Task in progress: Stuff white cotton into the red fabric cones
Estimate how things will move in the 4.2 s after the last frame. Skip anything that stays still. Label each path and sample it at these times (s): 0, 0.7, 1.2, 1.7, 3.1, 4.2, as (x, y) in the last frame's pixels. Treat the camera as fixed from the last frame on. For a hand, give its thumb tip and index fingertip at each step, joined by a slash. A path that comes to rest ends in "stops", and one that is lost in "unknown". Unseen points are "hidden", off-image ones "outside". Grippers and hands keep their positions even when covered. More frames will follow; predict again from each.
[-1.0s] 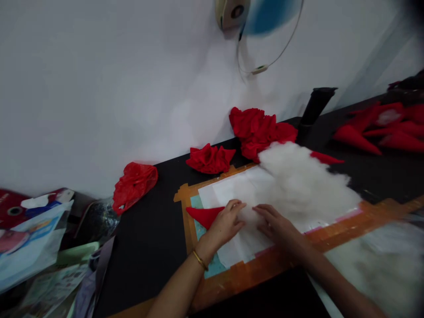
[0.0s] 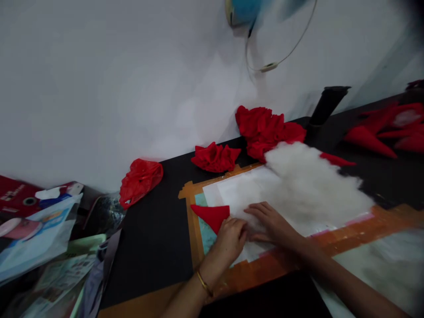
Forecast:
red fabric cone: (213, 216) (214, 214) (217, 214) (214, 214) (224, 219) (211, 217)
white cotton tuft: (250, 223) (253, 212) (231, 230) hidden hidden (225, 226)
left hand: (246, 233)/(250, 228) (222, 233)/(222, 226) (221, 221)/(224, 220) (227, 229)/(231, 227) (218, 229)/(226, 220) (215, 224)/(206, 216)
right hand: (249, 235)/(244, 211) (252, 208)/(258, 216) (231, 228)/(230, 234) unknown

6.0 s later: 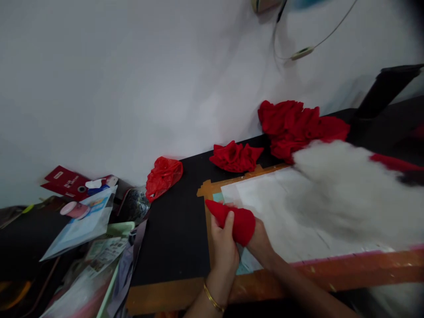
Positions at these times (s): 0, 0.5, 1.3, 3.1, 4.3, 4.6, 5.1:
red fabric cone: (235, 220) (219, 207) (234, 215) (237, 224) (233, 224) (231, 224) (238, 226)
white cotton tuft: hidden (235, 218) hidden hidden (239, 248) (233, 249) hidden
left hand: (231, 210)/(222, 203) (218, 204)/(217, 199) (241, 216)/(236, 206) (232, 217)/(232, 210) (226, 217)/(229, 212) (227, 217)/(226, 215) (230, 223)/(232, 218)
right hand: (234, 222)/(229, 217) (240, 228)/(237, 206) (243, 238)/(232, 229) (245, 235)/(235, 235) (250, 247)/(237, 242) (244, 251)/(232, 246) (247, 246)/(242, 249)

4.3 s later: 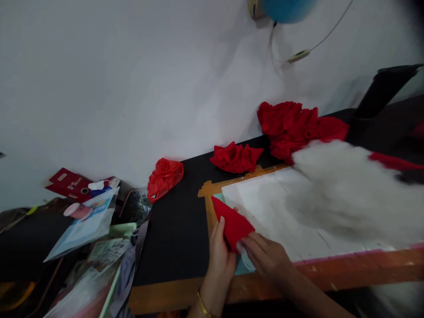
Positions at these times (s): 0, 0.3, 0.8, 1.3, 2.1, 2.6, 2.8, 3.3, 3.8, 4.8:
white cotton tuft: (240, 247) (234, 248) hidden hidden hidden (234, 226) (229, 224) (232, 225) (231, 229) hidden
left hand: (227, 217)/(229, 212) (228, 217)/(226, 215) (231, 223)/(233, 218) (235, 223)/(228, 214) (220, 215)/(229, 215) unknown
right hand: (250, 246)/(238, 241) (245, 251)/(233, 245) (248, 246)/(243, 249) (236, 235)/(226, 222) (240, 246)/(228, 238) (242, 252)/(226, 233) (250, 251)/(232, 237) (247, 244)/(231, 233) (240, 236)/(228, 227) (236, 240)/(224, 235)

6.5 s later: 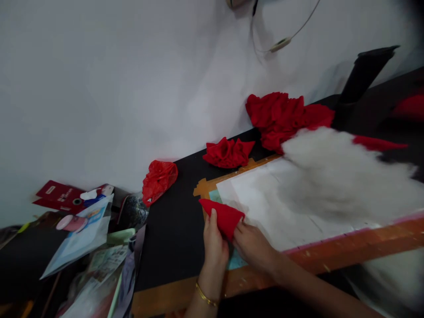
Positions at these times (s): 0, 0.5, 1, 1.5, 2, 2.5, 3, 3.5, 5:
red fabric cone: (225, 217) (230, 221) (234, 223) (224, 219) (226, 221) (224, 221) (226, 215) (224, 216) (227, 221)
left hand: (215, 208)/(213, 202) (218, 213)/(214, 205) (227, 215)/(221, 209) (216, 210)/(221, 209) (221, 210)/(219, 206) (213, 209)/(218, 209) (224, 209)/(222, 204) (223, 209)/(224, 209) (228, 216)/(228, 213)
right hand: (234, 235)/(225, 230) (227, 233)/(216, 216) (219, 242)/(213, 230) (240, 237)/(229, 230) (240, 246)/(235, 246) (246, 222)/(237, 217) (241, 230)/(233, 229) (244, 226)/(238, 222) (242, 225)/(241, 227)

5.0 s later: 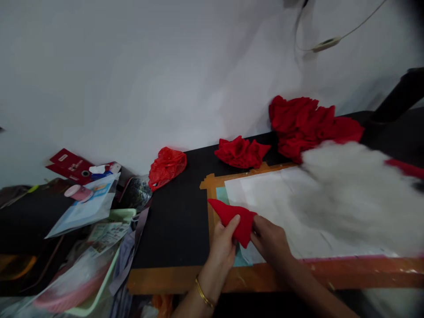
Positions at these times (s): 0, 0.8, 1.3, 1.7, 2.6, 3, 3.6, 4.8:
red fabric cone: (235, 218) (232, 214) (228, 215) (231, 216) (232, 219) (238, 214) (245, 212) (243, 210)
white cotton tuft: hidden (247, 214) (239, 217) hidden hidden (240, 221) (246, 221) hidden
left hand: (238, 214)/(236, 211) (229, 209)/(235, 207) (227, 209)/(233, 208) (229, 212)/(236, 208) (238, 227)/(236, 221) (231, 219)/(235, 211) unknown
right hand: (251, 226)/(249, 228) (243, 228)/(237, 227) (247, 228)/(244, 213) (245, 233)/(239, 232) (248, 218)/(244, 218) (254, 212)/(247, 211) (261, 219)/(257, 217) (252, 208)/(248, 206)

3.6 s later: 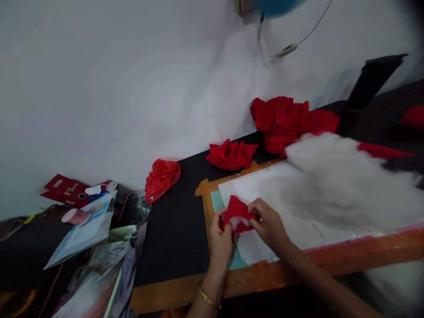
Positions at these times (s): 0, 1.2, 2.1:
red fabric cone: (237, 214) (237, 212) (246, 221)
right hand: (253, 219)/(248, 217) (244, 208)/(242, 207) (247, 203)/(240, 201)

